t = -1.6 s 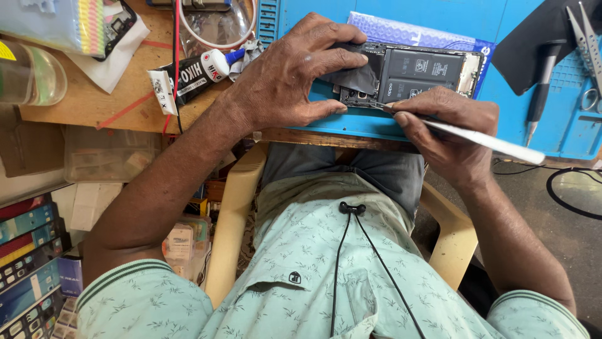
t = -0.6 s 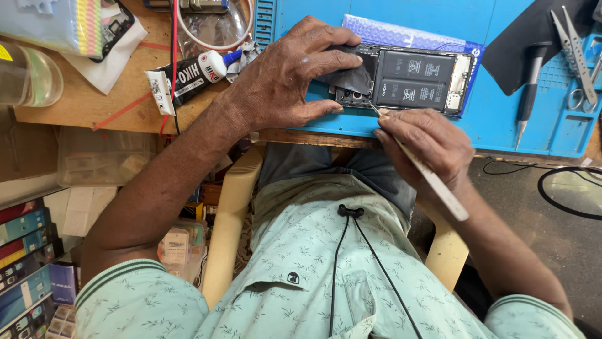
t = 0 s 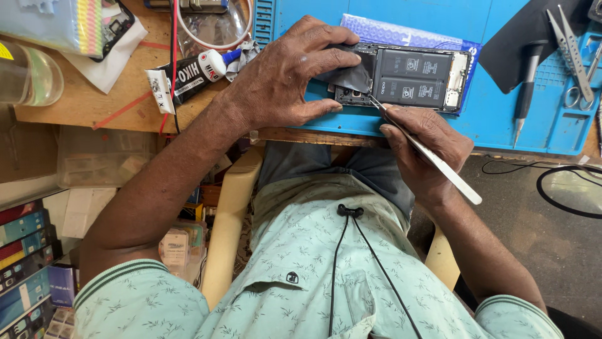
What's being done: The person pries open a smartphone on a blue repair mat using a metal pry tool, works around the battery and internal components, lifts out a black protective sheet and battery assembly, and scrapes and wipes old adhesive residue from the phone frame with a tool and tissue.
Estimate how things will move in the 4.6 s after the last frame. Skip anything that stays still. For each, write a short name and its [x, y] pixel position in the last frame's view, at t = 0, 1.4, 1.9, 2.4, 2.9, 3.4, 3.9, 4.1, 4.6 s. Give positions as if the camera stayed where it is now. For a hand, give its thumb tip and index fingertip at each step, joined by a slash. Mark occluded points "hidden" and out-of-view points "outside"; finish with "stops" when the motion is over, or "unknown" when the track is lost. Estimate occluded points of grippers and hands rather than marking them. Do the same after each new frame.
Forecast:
opened smartphone with exposed battery: [400, 80] [408, 68] [406, 68] [402, 68] [404, 64] [403, 66] [404, 64] stops
long metal tweezers (pry tool): [424, 150] [439, 152] [458, 142] [469, 147] [496, 120] [500, 103] [497, 104] [503, 103] [515, 52]
black board cover with protective sheet: [346, 75] [352, 69] [353, 72] [355, 89] [356, 90] [357, 91] [359, 88] [360, 87] [366, 88]
left hand: [336, 112]/[356, 61] [357, 104]/[355, 42] [353, 109]/[356, 38] [343, 101]/[380, 68] [329, 105]/[377, 66] [324, 110]/[372, 73] [324, 107]/[364, 77] [325, 103]/[357, 65] [330, 102]/[359, 59]
right hand: [383, 126]/[390, 110] [398, 120]/[410, 100] [408, 115]/[412, 97] [421, 122]/[417, 104] [425, 103]/[420, 102] [424, 90]/[418, 97] [430, 87]/[424, 93] [442, 85]/[431, 94] [500, 63]/[510, 63]

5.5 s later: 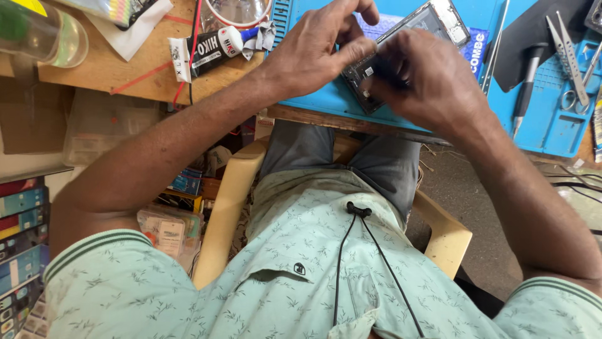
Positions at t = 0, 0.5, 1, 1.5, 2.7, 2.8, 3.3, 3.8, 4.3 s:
opened smartphone with exposed battery: [404, 52] [399, 48] [405, 38] [403, 42] [409, 38] stops
black board cover with protective sheet: [374, 75] [385, 56] [387, 36] [386, 42] [387, 100] [386, 102] [398, 105] [384, 99] [485, 85]
left hand: [371, 57]/[371, 17] [367, 108]/[358, 20] [352, 86]/[354, 0] [357, 87]/[349, 13] [352, 81]/[352, 10] [352, 82]/[352, 12] [348, 88]/[353, 12] [351, 79]/[361, 12] [360, 83]/[364, 8]
right hand: [366, 91]/[385, 55] [375, 67]/[378, 45] [373, 51]/[381, 30] [375, 53]/[392, 39] [393, 99]/[391, 103] [389, 101]/[390, 106] [401, 102]/[408, 109] [384, 102]/[391, 105] [474, 93]/[491, 96]

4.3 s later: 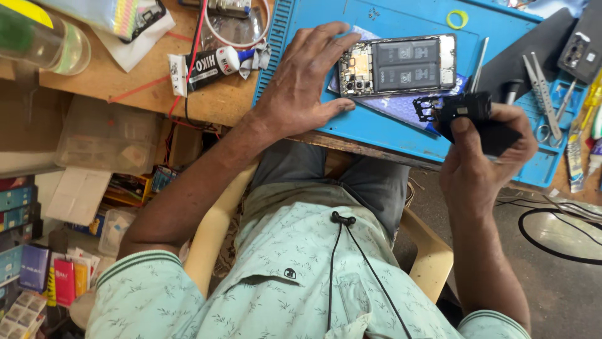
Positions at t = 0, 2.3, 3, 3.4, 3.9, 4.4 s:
long metal tweezers (pry tool): [476, 80] [476, 80] [522, 74] [498, 110] [459, 105] [453, 96]
black board cover with protective sheet: [466, 115] [333, 13] stops
left hand: [351, 105]/[356, 37] [301, 66]/[297, 57] [348, 114]/[360, 41] [350, 113]/[362, 40] [351, 113]/[361, 44] [352, 117]/[363, 46]

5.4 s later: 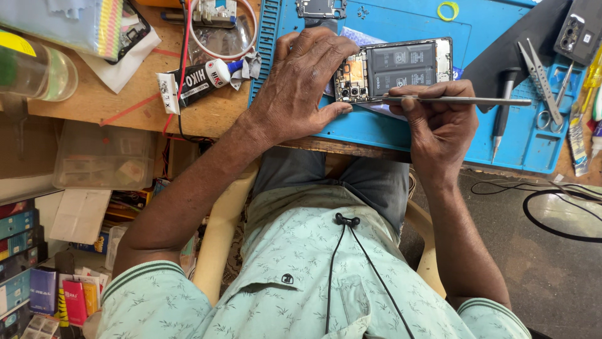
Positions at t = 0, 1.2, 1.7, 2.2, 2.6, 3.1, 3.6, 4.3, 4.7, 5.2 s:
long metal tweezers (pry tool): [450, 100] [466, 84] [460, 82] [446, 95] [439, 100] [404, 124] [379, 104] [400, 104] [388, 112] [394, 115]
left hand: [349, 115]/[353, 46] [367, 95]/[368, 74] [356, 167]/[354, 162] [344, 113]/[343, 34] [335, 121]/[322, 23] [346, 114]/[331, 29] [343, 113]/[331, 32] [351, 125]/[334, 45] [352, 120]/[338, 44] [355, 115]/[342, 49]
right hand: [408, 97]/[428, 96] [426, 83]/[447, 82] [417, 83]/[438, 81] [404, 93]/[424, 94] [390, 95]/[402, 87] [363, 108]/[368, 101] [350, 81]/[353, 75] [364, 81]/[370, 76] [360, 88]/[366, 83] [364, 83]/[371, 79]

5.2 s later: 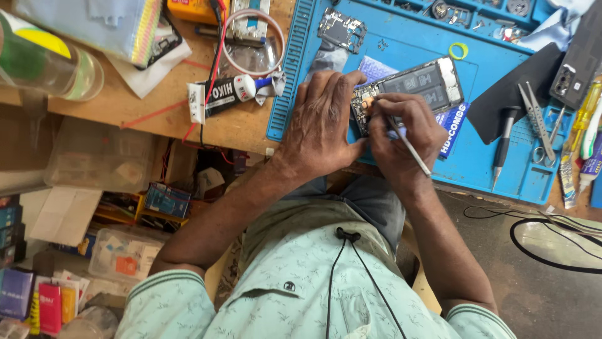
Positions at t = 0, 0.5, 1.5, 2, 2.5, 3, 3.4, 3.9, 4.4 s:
long metal tweezers (pry tool): [404, 140] [392, 141] [400, 141] [389, 147] [398, 157] [545, 152] [480, 129] [483, 99] [483, 99]
left hand: [365, 137]/[361, 76] [366, 139]/[363, 75] [366, 143]/[365, 77] [363, 140]/[363, 76] [356, 130]/[363, 76] [360, 112]/[356, 70] [344, 83]/[336, 77] [309, 64]/[319, 29] [343, 130]/[328, 68]
right hand: [377, 108]/[385, 105] [377, 106]/[384, 104] [395, 102]/[400, 99] [384, 110]/[389, 109] [380, 116]/[382, 111] [506, 124]/[514, 125] [451, 135]/[476, 121] outside outside

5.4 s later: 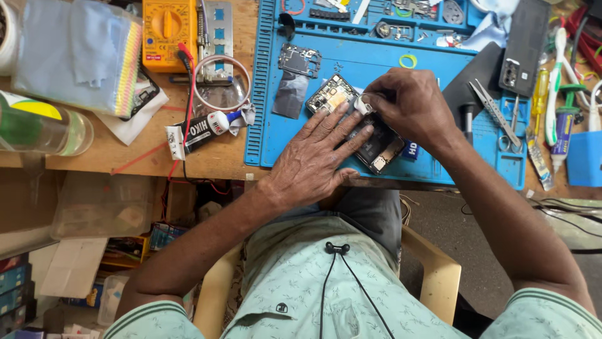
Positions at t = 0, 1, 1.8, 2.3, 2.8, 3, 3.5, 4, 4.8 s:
opened smartphone with exposed battery: [357, 125] [355, 127] [357, 125] [353, 130] [343, 129] stops
small white tissue: [364, 105] [344, 81] [344, 83] [377, 142] [388, 123] [376, 125] [368, 109] [377, 120] [364, 97]
left hand: [358, 175]/[369, 127] [359, 177]/[372, 129] [357, 176]/[371, 131] [348, 162]/[340, 119] [353, 156]/[360, 109] [350, 156]/[360, 112] stops
right hand: [372, 98]/[372, 92] [353, 80]/[355, 77] [348, 72]/[350, 72] [387, 138]/[384, 130] [403, 117]/[401, 109] [385, 120]/[386, 115] [376, 104]/[381, 103] [381, 105]/[387, 104] [377, 96]/[381, 92]

